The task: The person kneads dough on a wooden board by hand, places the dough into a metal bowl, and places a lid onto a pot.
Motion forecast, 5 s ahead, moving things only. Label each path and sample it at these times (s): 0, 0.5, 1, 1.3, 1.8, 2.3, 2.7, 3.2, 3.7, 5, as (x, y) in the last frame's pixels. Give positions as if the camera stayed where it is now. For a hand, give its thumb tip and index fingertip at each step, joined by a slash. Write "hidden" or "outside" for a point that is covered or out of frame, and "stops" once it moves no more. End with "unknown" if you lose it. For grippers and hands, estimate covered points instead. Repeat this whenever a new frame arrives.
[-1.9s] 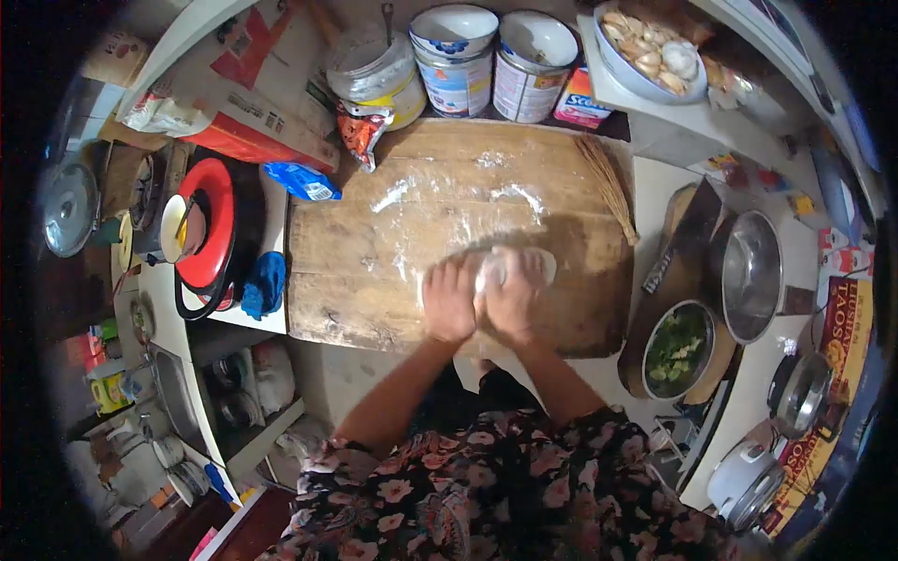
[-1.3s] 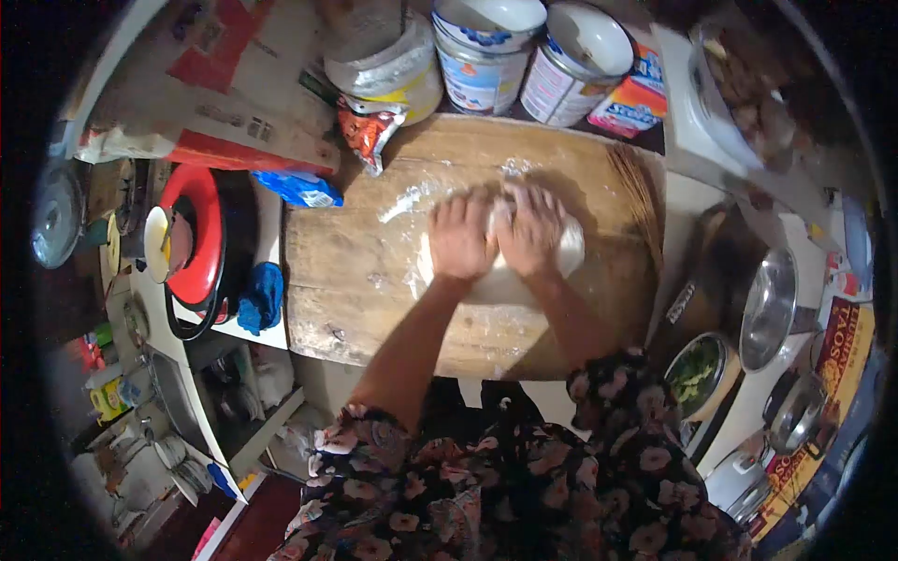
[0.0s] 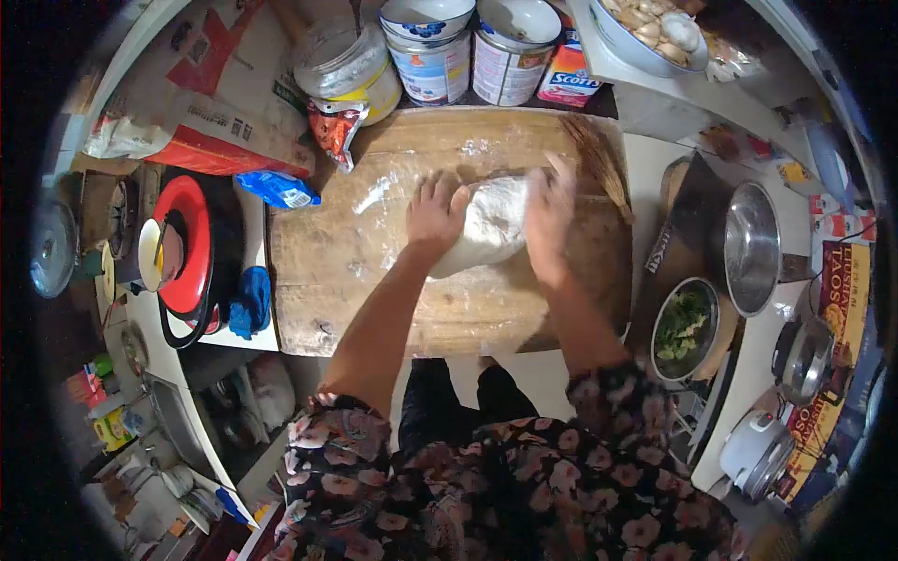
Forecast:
white dough: (485, 224) (541, 265) (539, 269) (535, 266) (520, 234) (478, 209) (463, 267) (470, 232) (471, 291) (466, 294)
left hand: (466, 198)/(449, 174) (523, 305)/(497, 259) (413, 209)/(381, 173) (525, 237)/(518, 198) (509, 231)/(496, 222) (462, 201)/(467, 203) (442, 266)/(413, 241) (461, 197)/(447, 168) (459, 220)/(444, 209) (505, 279)/(495, 255)
right hand: (522, 179)/(538, 161) (551, 266)/(583, 249) (556, 270)/(586, 255) (547, 265)/(575, 249) (518, 231)/(546, 205) (472, 207)/(480, 170) (456, 263)/(481, 229) (461, 184)/(477, 173) (481, 231)/(481, 253) (503, 257)/(507, 245)

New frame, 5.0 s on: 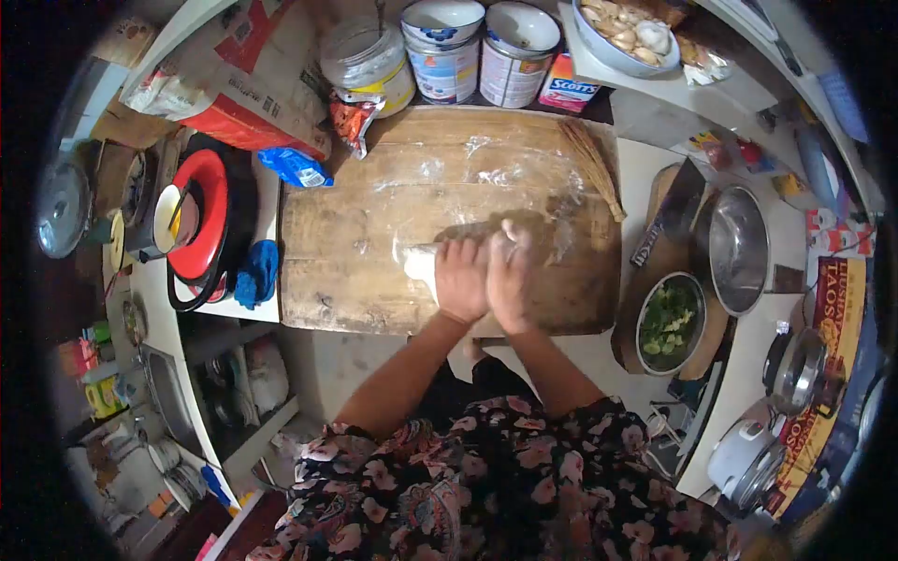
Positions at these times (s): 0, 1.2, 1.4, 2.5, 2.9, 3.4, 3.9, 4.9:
white dough: (460, 269) (477, 266) (476, 263) (483, 261) (477, 210) (480, 239) (491, 244) (401, 261)
left hand: (497, 258)/(489, 236) (478, 285)/(472, 244) (475, 283)/(474, 254) (472, 288)/(472, 254) (478, 216)/(458, 176) (483, 229)/(472, 219) (484, 258)/(473, 224) (396, 256)/(372, 232)
right hand: (495, 235)/(500, 226) (479, 261)/(492, 242) (466, 276)/(483, 250) (474, 278)/(488, 248) (463, 179)/(477, 165) (483, 225)/(486, 217) (484, 242)/(497, 215) (415, 254)/(421, 229)

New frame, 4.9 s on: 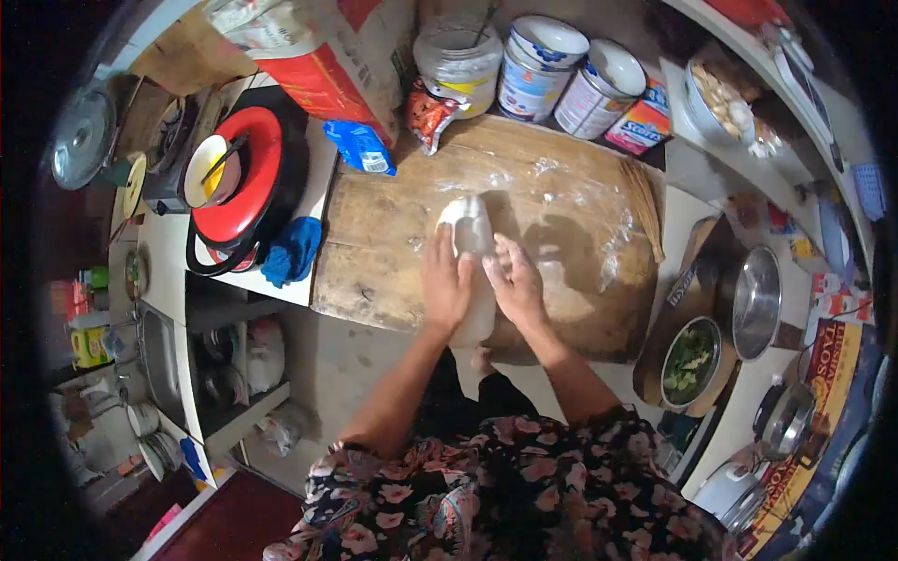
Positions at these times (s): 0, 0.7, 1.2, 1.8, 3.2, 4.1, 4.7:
white dough: (469, 266) (462, 235) (458, 282) (468, 220) (498, 270) (487, 266) (483, 215)
left hand: (465, 260)/(441, 232) (453, 183)/(434, 171) (467, 293)/(456, 264) (461, 182)/(444, 175) (443, 242)/(438, 210) (472, 245)/(468, 222) (465, 183)/(454, 160)
right hand: (486, 263)/(493, 239) (461, 168)/(467, 162) (456, 288)/(468, 261) (459, 170)/(472, 159) (516, 270)/(529, 254) (492, 258)/(500, 239) (463, 178)/(479, 160)

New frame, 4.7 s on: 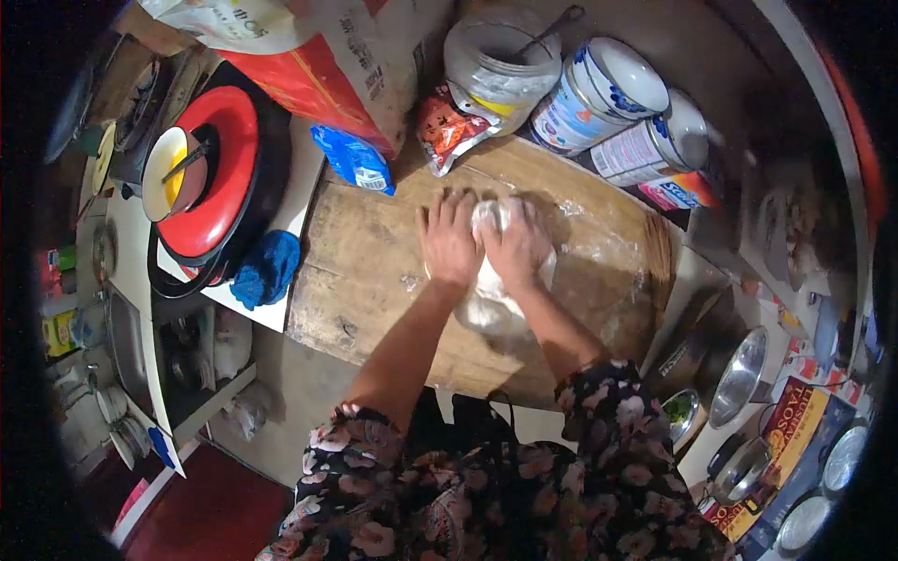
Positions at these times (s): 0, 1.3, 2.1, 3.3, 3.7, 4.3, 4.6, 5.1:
white dough: (494, 266) (495, 268) (513, 353) (499, 356) stops
straw hand brush: (658, 252) (658, 252) (663, 275) (601, 256) (568, 255) (500, 182) (520, 261) (613, 231)
left hand: (479, 223)/(469, 192) (477, 215)/(464, 192) (504, 375)/(504, 343) (485, 382)/(488, 353) (497, 391)/(494, 355) (508, 401)/(500, 354) (507, 401)/(499, 353) (496, 411)/(499, 369)
right hand: (479, 221)/(499, 198) (491, 222)/(511, 208) (644, 300)/(659, 293) (606, 304)/(609, 277) (599, 280)/(583, 263) (530, 218)/(506, 192) (551, 266)/(529, 255) (633, 267)/(630, 235)

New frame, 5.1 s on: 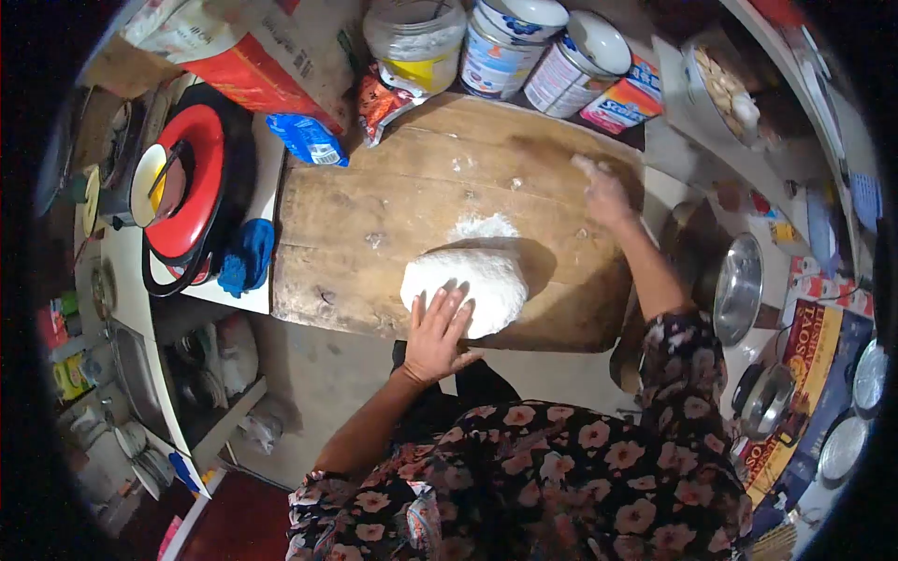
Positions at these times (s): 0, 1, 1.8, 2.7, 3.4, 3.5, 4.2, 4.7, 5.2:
white dough: (464, 290) (473, 203) (488, 242) (496, 277) (485, 201) (489, 220) (499, 234) (501, 225) (482, 249)
left hand: (478, 353)/(468, 304) (484, 184)/(467, 131) (487, 256)/(484, 222) (503, 315)/(493, 271) (488, 188)/(456, 130) (500, 218)/(484, 162) (496, 224)/(487, 190) (497, 198)/(477, 170) (472, 249)/(439, 225)
right hand: (588, 186)/(578, 157) (469, 153)/(490, 135) (491, 244)/(502, 216) (509, 287)/(519, 265) (466, 159)/(482, 149) (483, 181)/(494, 176) (502, 197)/(515, 180) (516, 170)/(525, 157) (498, 261)/(514, 230)

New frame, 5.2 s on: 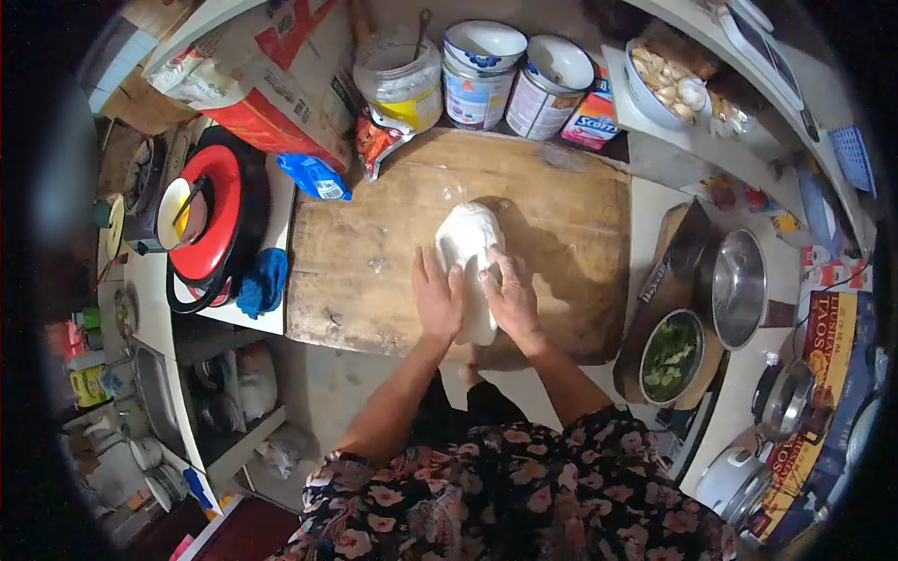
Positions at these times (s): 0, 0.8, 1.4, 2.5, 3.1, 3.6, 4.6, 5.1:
white dough: (470, 266) (474, 267) (477, 256) (472, 247) (470, 249) (477, 269) (472, 286) (457, 220)
left hand: (459, 267)/(431, 247) (464, 199)/(458, 192) (476, 257)/(472, 230) (482, 270)/(478, 242) (478, 188)/(465, 178) (479, 284)/(474, 258) (480, 307)/(464, 278) (452, 186)/(435, 170)
right hand: (486, 277)/(499, 248) (490, 231)/(496, 218) (464, 247)/(478, 219) (473, 255)/(485, 228) (470, 224)/(483, 213) (480, 280)/(493, 252) (480, 298)/(493, 274) (454, 178)/(462, 157)

